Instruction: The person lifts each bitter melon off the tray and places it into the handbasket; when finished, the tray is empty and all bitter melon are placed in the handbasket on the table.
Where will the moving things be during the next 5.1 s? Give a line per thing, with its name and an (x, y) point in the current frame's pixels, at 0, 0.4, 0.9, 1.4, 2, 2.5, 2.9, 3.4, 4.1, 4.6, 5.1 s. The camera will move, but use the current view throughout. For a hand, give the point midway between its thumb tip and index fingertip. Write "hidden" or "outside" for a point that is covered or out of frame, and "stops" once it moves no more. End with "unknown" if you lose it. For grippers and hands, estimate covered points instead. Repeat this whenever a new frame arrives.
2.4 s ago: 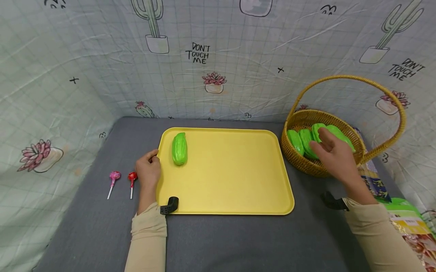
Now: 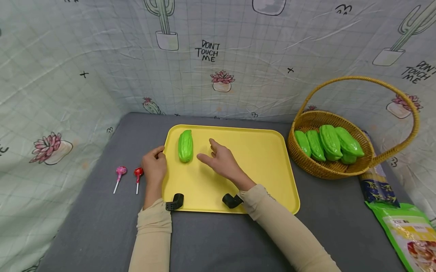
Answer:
green bitter melon: (185, 146) (185, 146) (185, 145) (185, 145) (184, 143) (190, 142) (196, 141) (212, 141) (242, 137) (267, 135) (291, 136)
right hand: (202, 146) (191, 145) (184, 144) (183, 144) (183, 143) (188, 142) (194, 142) (211, 143) (242, 140) (268, 137) (292, 138)

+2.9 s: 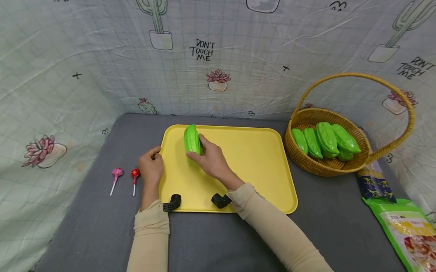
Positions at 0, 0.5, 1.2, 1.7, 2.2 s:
green bitter melon: (193, 141) (208, 141) (239, 137) (264, 134) (288, 135)
right hand: (190, 142) (208, 143) (238, 139) (265, 136) (288, 136)

